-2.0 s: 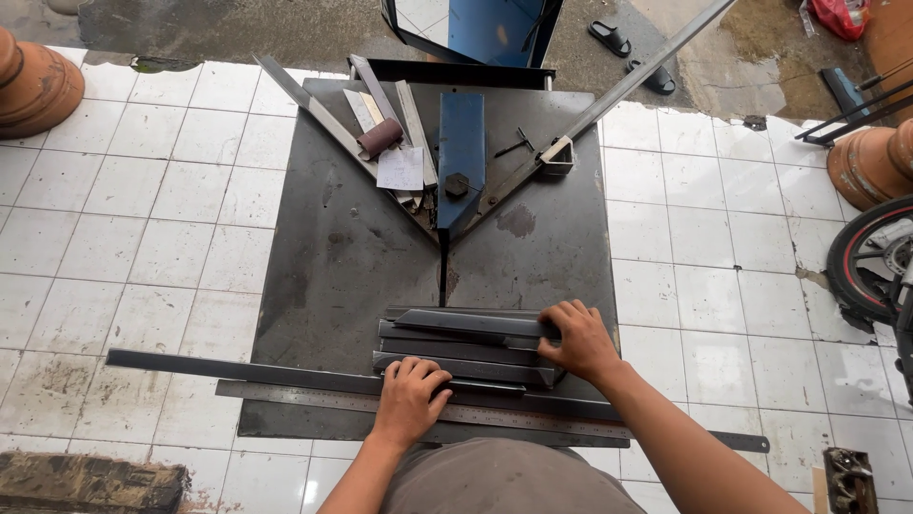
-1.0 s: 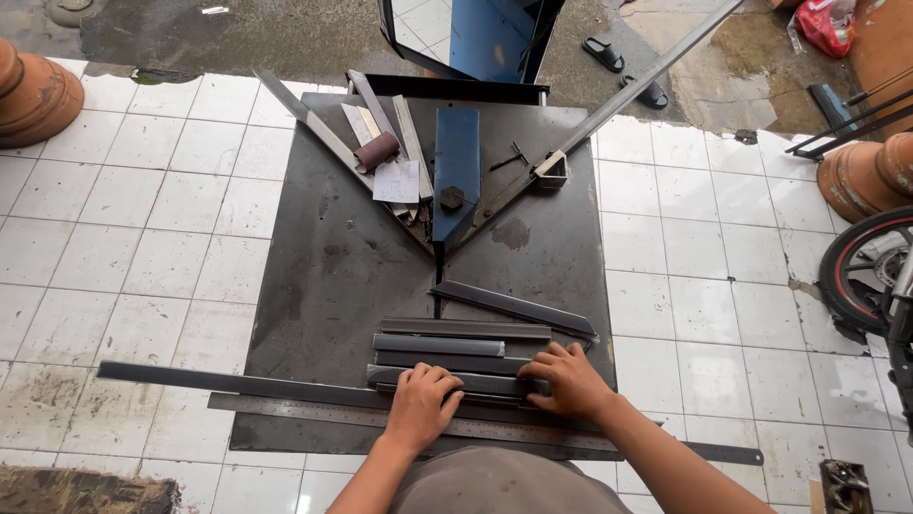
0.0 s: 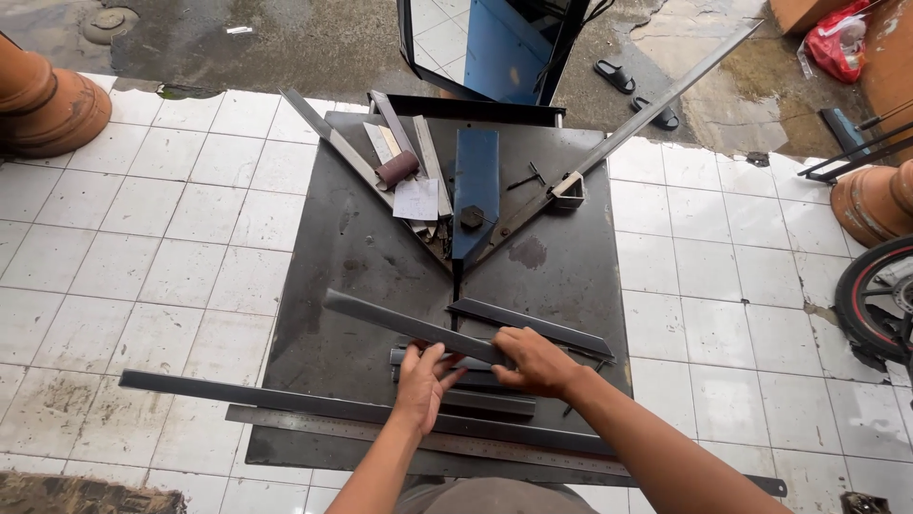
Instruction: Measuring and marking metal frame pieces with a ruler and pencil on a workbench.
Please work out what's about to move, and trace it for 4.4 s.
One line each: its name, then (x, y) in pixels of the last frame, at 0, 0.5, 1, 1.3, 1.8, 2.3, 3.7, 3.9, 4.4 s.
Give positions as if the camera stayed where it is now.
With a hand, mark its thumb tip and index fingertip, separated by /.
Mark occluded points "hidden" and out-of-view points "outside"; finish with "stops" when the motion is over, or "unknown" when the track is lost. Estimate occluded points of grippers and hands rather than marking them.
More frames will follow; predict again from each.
dark mitered frame piece: (531, 327) (504, 341) (491, 339) stops
gray mitered frame piece: (421, 328) (359, 281) (394, 234) (405, 234) (408, 236) (410, 242) (407, 237) stops
left hand: (439, 346)/(438, 337) (370, 291)/(361, 292) (401, 257)/(383, 249) (416, 287)/(419, 253) (423, 289)/(423, 253) (423, 291)/(425, 257) (410, 295)/(424, 257) stops
right hand: (494, 369)/(502, 358) (481, 343)/(476, 330) (490, 312)/(494, 300) (504, 293)/(531, 269) (502, 295)/(532, 267) (503, 297)/(533, 268) (509, 295)/(533, 266) stops

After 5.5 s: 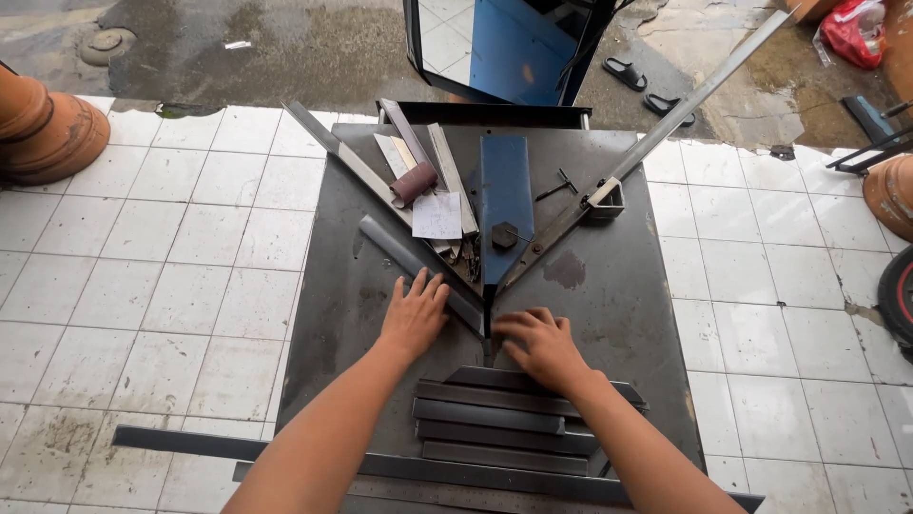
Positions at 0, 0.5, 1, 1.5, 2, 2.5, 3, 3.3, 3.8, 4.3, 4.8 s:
gray mitered frame piece: (422, 273) (435, 346) (474, 394) (525, 412) (567, 297) (572, 271) (569, 241) (564, 242) (546, 240) (537, 196) (540, 226)
left hand: (443, 317)/(444, 291) (457, 325)/(457, 320) (471, 337)/(470, 341) (513, 368)/(503, 388) (429, 321)/(417, 298) (430, 317)/(424, 287) (430, 316)/(424, 284) (431, 316)/(426, 285) (429, 314)/(424, 285) (423, 276)/(428, 253) (421, 302)/(425, 277)
right hand: (505, 345)/(494, 331) (534, 335)/(526, 322) (533, 336)/(526, 322) (524, 334)/(517, 340) (573, 272)/(581, 275) (550, 296)/(562, 267) (548, 276)/(567, 244) (544, 276)/(569, 242) (541, 277)/(565, 244) (531, 245)/(563, 210) (540, 267)/(565, 234)

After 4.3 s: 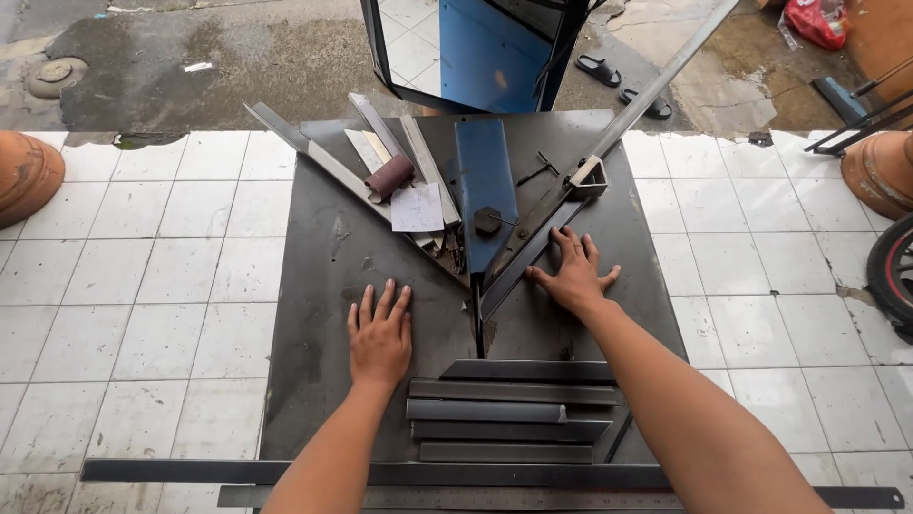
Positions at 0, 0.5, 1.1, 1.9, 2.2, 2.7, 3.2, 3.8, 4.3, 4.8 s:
dark mitered frame piece: (532, 370) (532, 370) (532, 370) (532, 370) (532, 370) (532, 370) (532, 370) (496, 362) (386, 438) outside
gray mitered frame piece: (529, 258) (533, 283) (549, 349) (520, 440) (517, 513) (535, 449) outside outside stops
long steel ruler: (556, 498) (556, 498) (556, 498) (556, 498) (556, 498) (556, 498) (556, 498) (556, 498) (556, 498) outside
long dark frame molding: (421, 474) (421, 474) (421, 474) (428, 498) (428, 498) (425, 506) outside outside stops
left hand: (404, 316)/(408, 289) (405, 345)/(408, 317) (461, 473)/(460, 446) outside outside outside outside outside outside outside
right hand: (520, 273)/(552, 231) (532, 296)/(556, 256) (597, 347)/(585, 323) (576, 458)/(563, 419) outside/(552, 481) (593, 470)/(581, 434) (559, 499)/(548, 462) (610, 447)/(601, 437) (521, 504)/(511, 503) outside

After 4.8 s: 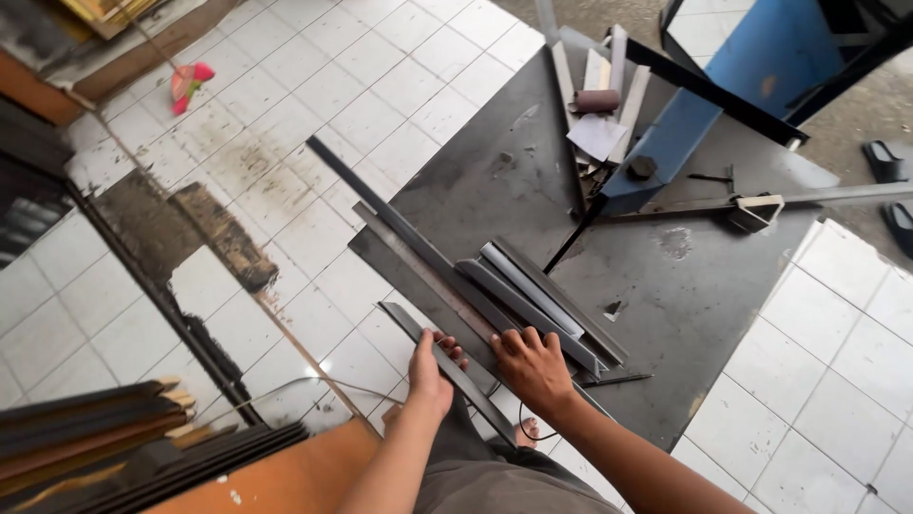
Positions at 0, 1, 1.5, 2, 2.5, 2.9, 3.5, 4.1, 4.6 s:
dark mitered frame piece: (449, 370) (448, 387) (496, 305) (534, 262) (525, 240) (532, 207) (536, 186) (531, 182) (524, 180)
long steel ruler: (499, 343) (508, 390) (586, 366) (627, 329) (640, 313) (631, 262) (583, 187) (557, 174) (552, 176)
black pencil: (618, 380) (618, 380) (612, 377) (606, 375) (652, 365) (723, 280) (666, 286) (663, 297) (645, 290)
left hand: (427, 330)/(441, 336) (394, 357)/(426, 356) (430, 232)/(469, 244) (485, 207)/(507, 225) (479, 195)/(501, 205) (501, 168)/(527, 188) (502, 154)/(544, 178) (490, 147)/(541, 183) (483, 145)/(538, 174)
right hand: (503, 361)/(495, 344) (506, 395)/(504, 370) (576, 387)/(585, 385) (642, 373)/(634, 366) (673, 372)/(676, 371) (746, 288)/(750, 280) (676, 266)/(662, 252) (670, 275)/(655, 262) (633, 264)/(624, 255)

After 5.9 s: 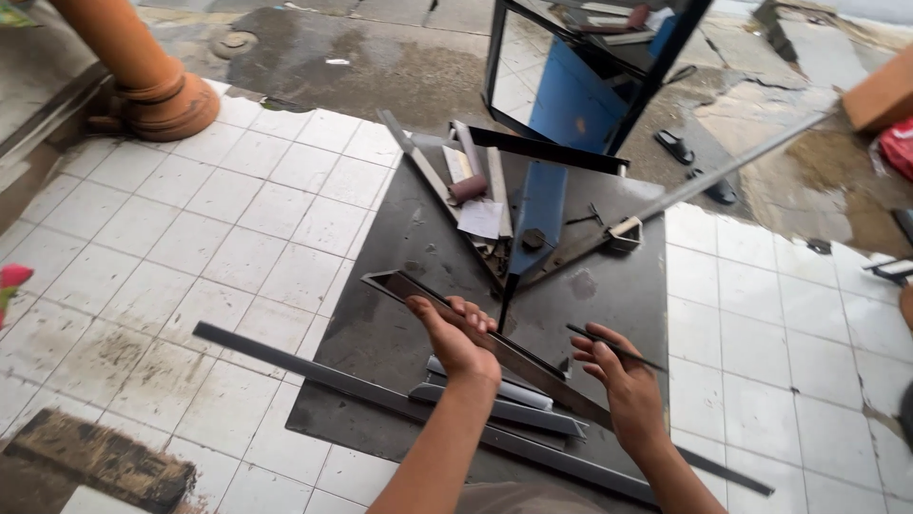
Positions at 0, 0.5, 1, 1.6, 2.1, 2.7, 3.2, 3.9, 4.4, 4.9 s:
dark mitered frame piece: (468, 321) (466, 322) (470, 330) (469, 329) (467, 326) (465, 322) (465, 324) (448, 328) (457, 325) (456, 327)
long steel ruler: (571, 398) (618, 403) (630, 405) (633, 401) (631, 400) (632, 398) (632, 402) (601, 387) stops
black pencil: (616, 347) (626, 329) (626, 317) (615, 335) (587, 321) (585, 323) (584, 325) (604, 377) (600, 384) (599, 390)
left hand: (406, 305)/(461, 313) (397, 306)/(442, 315) (404, 322)/(444, 326) (403, 319)/(444, 323) (404, 315)/(446, 321) (402, 312)/(445, 318) (403, 315)/(446, 320) (384, 319)/(428, 321) (392, 319)/(445, 319) (387, 320)/(443, 321)
right hand: (600, 344)/(587, 328) (592, 330)/(592, 333) (600, 331)/(662, 281) (607, 308)/(578, 306) (561, 335)/(557, 337) (558, 335)/(550, 338) (557, 336)/(549, 341) (584, 380)/(592, 389) (578, 374)/(596, 395) (572, 376)/(595, 397)

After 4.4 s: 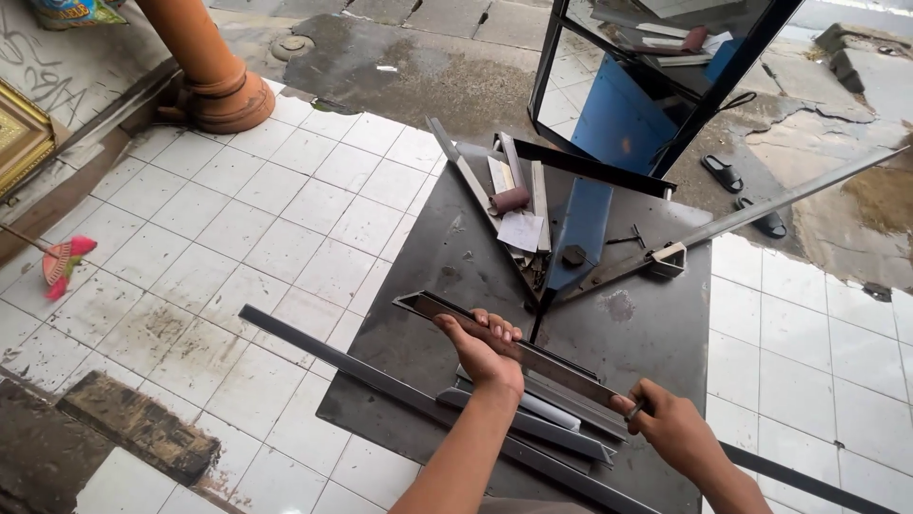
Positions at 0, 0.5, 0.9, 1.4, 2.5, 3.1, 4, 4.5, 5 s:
dark mitered frame piece: (495, 333) (494, 335) (496, 333) (495, 334) (479, 324) (482, 328) (469, 322) (452, 319) (482, 425)
long steel ruler: (635, 410) (636, 414) (637, 415) (637, 414) (648, 399) (649, 405) (614, 397) (582, 463) (554, 503)
black pencil: (636, 408) (635, 415) (636, 417) (634, 416) (632, 408) (635, 409) (651, 428) (578, 494) outside
left hand: (432, 320)/(484, 326) (427, 321)/(482, 328) (429, 315)/(483, 326) (429, 317)/(479, 326) (418, 316)/(457, 320) (415, 319)/(466, 323) (404, 306)/(450, 310) (468, 307)/(470, 293) (532, 433)/(529, 409)
right hand: (613, 396)/(631, 420) (607, 397)/(630, 422) (608, 398)/(632, 424) (609, 397)/(629, 421) (606, 385)/(626, 397) (602, 386)/(634, 404) (619, 405)/(642, 417) (561, 473)/(563, 447) (518, 487)/(501, 462)

